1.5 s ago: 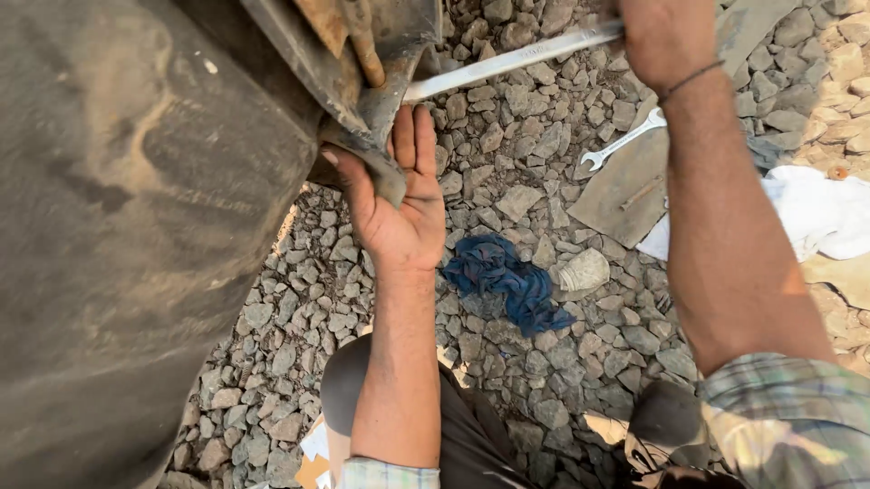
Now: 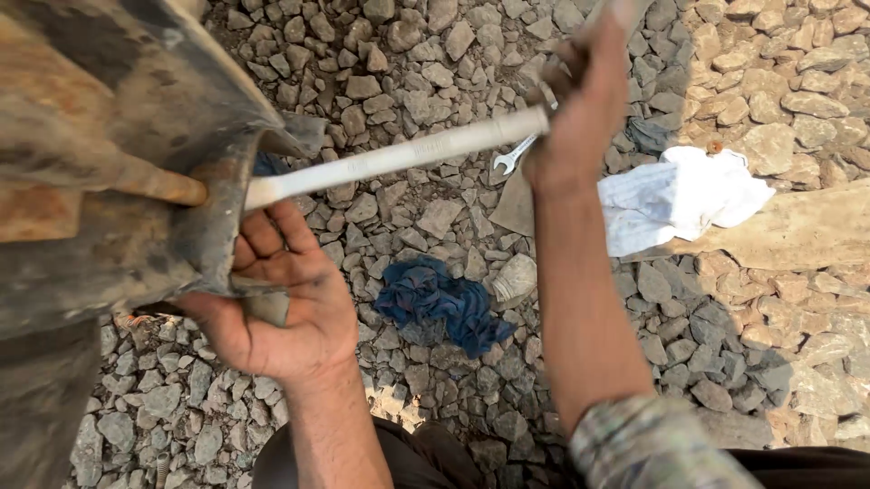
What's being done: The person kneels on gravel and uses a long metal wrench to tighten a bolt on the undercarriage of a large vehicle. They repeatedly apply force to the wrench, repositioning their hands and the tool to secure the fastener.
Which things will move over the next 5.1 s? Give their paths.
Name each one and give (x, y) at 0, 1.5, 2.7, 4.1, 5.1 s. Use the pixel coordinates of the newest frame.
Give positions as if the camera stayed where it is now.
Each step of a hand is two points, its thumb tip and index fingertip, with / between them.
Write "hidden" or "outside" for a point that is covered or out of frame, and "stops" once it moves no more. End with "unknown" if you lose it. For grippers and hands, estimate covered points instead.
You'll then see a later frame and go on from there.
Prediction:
long silver ring wrench: (408, 153) (454, 225) (447, 198) (419, 210) (448, 62)
left hand: (173, 290)/(207, 224) (225, 245)/(232, 162) (228, 222)/(223, 152) (217, 227)/(212, 143) (206, 247)/(215, 152)
right hand: (629, 17)/(576, 56) (600, 210)/(557, 228) (546, 240)/(541, 245) (523, 252)/(523, 281) outside/(550, 5)

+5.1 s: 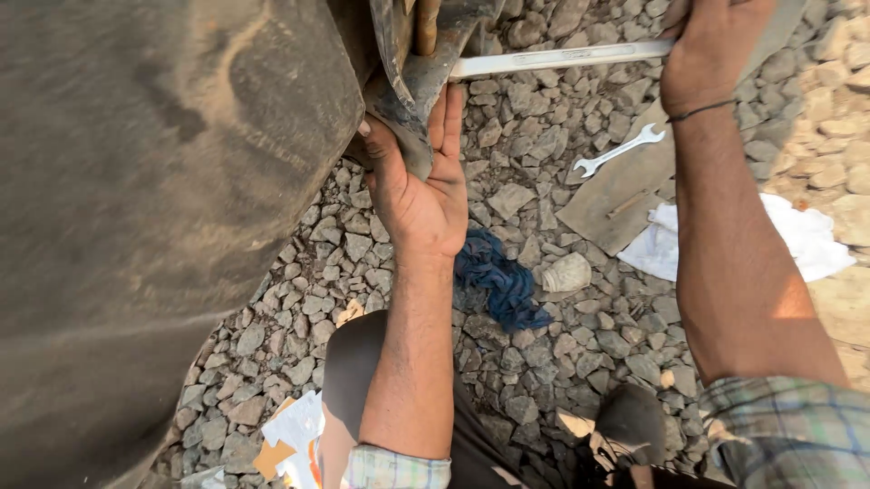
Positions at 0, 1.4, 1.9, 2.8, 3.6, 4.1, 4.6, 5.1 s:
long silver ring wrench: (571, 57) (516, 199) (567, 53) (522, 200) (558, 101) (542, 185) (569, 54) (532, 178)
left hand: (361, 134)/(379, 70) (350, 134)/(388, 81) (357, 136)/(376, 75) (352, 135)/(391, 82) (377, 124)/(399, 64) (368, 128)/(398, 66) (364, 142)/(381, 77) (370, 132)/(392, 72)
right hand: outside/(681, 25) (673, 279)/(640, 273) (695, 11)/(664, 51) (703, 299)/(665, 284) (646, 99)/(637, 138) (686, 254)/(646, 256) outside/(662, 27) (624, 224)/(608, 255)

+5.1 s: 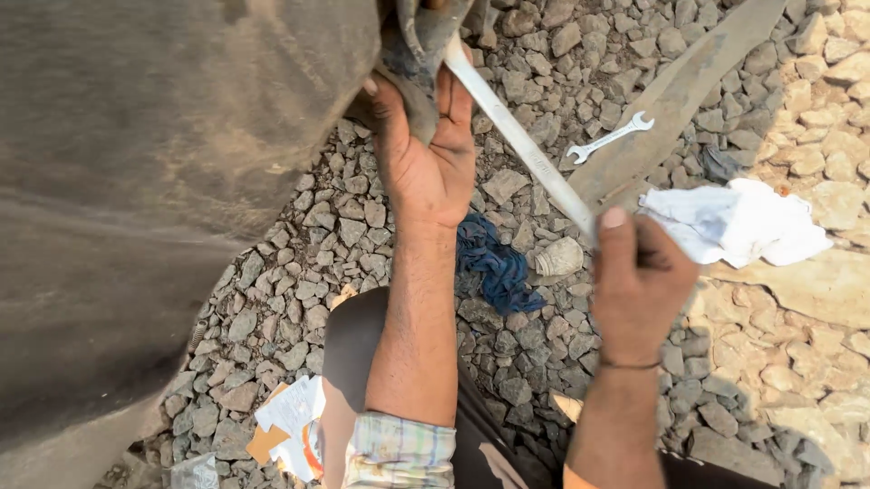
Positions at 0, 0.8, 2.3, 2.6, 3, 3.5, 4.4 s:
long silver ring wrench: (530, 153) (559, 45) (548, 57) (542, 130) (536, 148) (520, 180) (497, 159)
left hand: (371, 103)/(392, 46) (361, 113)/(354, 63) (371, 101)/(379, 47) (381, 106)/(385, 57) (374, 105)/(389, 50) (356, 107)/(391, 58) (367, 95)/(399, 40)
right hand: (619, 196)/(603, 229) outside (639, 27)/(629, 71) (632, 160)/(612, 193) (638, 192)/(603, 216) (689, 248)/(644, 242) (569, 227)/(549, 245)

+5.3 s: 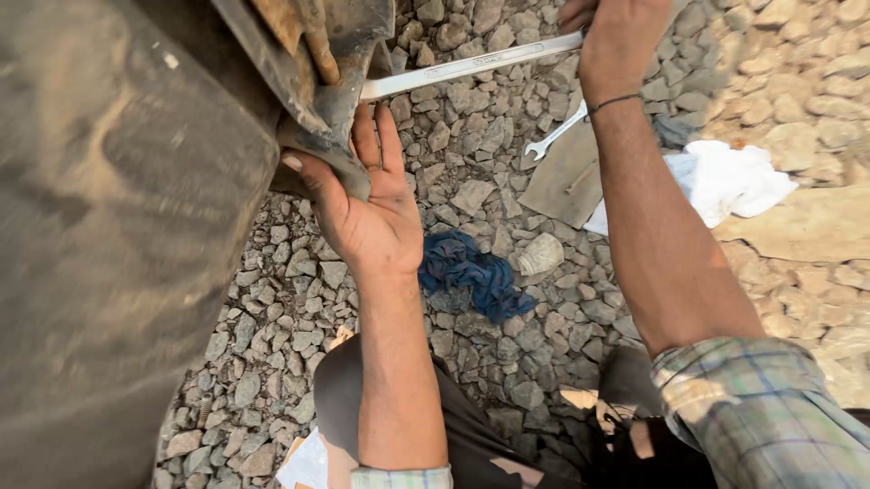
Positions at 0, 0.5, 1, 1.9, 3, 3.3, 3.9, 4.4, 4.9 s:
long silver ring wrench: (450, 182) (451, 180) (448, 186) (495, 60) (462, 189) (458, 229) (496, 50) (487, 109) (472, 93)
left hand: (289, 171)/(298, 104) (307, 144)/(327, 97) (300, 151)/(318, 87) (299, 162)/(324, 94) (289, 156)/(314, 92) (286, 188)/(339, 125) (301, 155)/(353, 90) (301, 145)/(358, 80) (297, 168)/(341, 100)

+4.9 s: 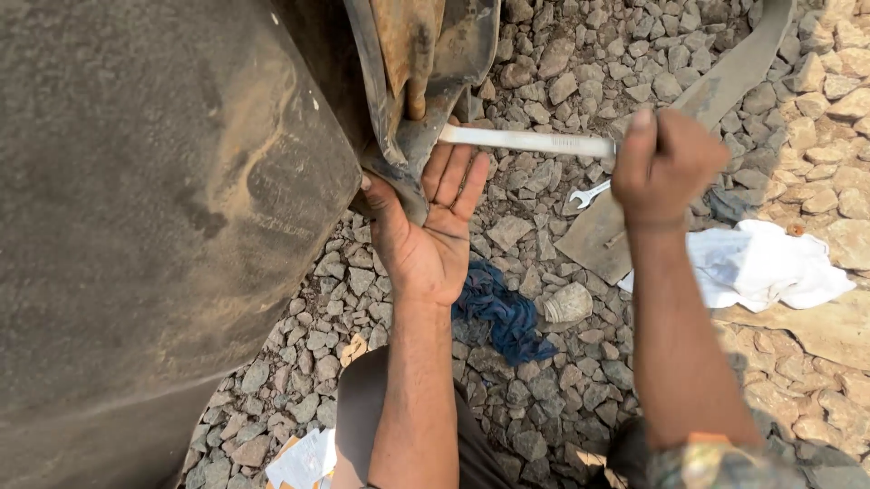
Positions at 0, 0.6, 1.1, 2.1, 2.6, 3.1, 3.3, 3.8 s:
long silver ring wrench: (536, 141) (538, 182) (494, 243) (447, 270) (485, 259) (525, 128) (516, 132) (457, 261)
left hand: (361, 186)/(412, 127) (367, 169)/(426, 118) (351, 162)/(415, 111) (490, 287)/(506, 263) (542, 257)/(562, 324) (571, 93)/(607, 130) (575, 93)/(598, 133) (470, 295)/(507, 318)
right hand: (632, 74)/(642, 122) (597, 209)/(609, 233) (508, 296)/(519, 331) (524, 338)/(518, 335) (657, 242)/(663, 237) (649, 237)/(659, 229) (636, 239)/(646, 232) (629, 254)/(631, 241)

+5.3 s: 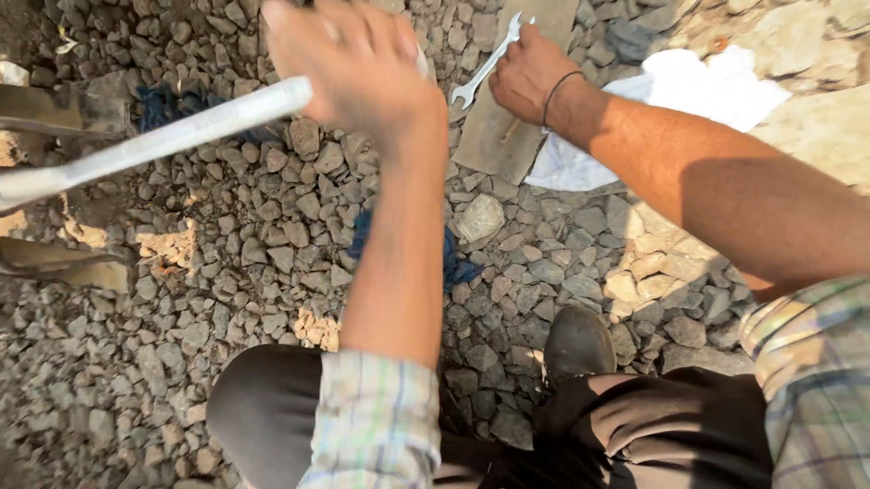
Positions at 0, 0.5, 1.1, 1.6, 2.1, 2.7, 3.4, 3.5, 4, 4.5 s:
long silver ring wrench: (204, 126) (326, 124) (289, 230) (224, 275) (236, 256) (268, 188) (310, 187) (285, 203) (216, 284) (232, 267)
left hand: (251, 4)/(316, 47) (373, 91)/(415, 124) (337, 255)/(402, 280) (267, 298)/(324, 324) (295, 270)/(353, 288) (313, 117)/(376, 164) (357, 166)/(407, 202) (343, 206)/(391, 240) (292, 285)/(316, 326) (320, 277)/(338, 319)

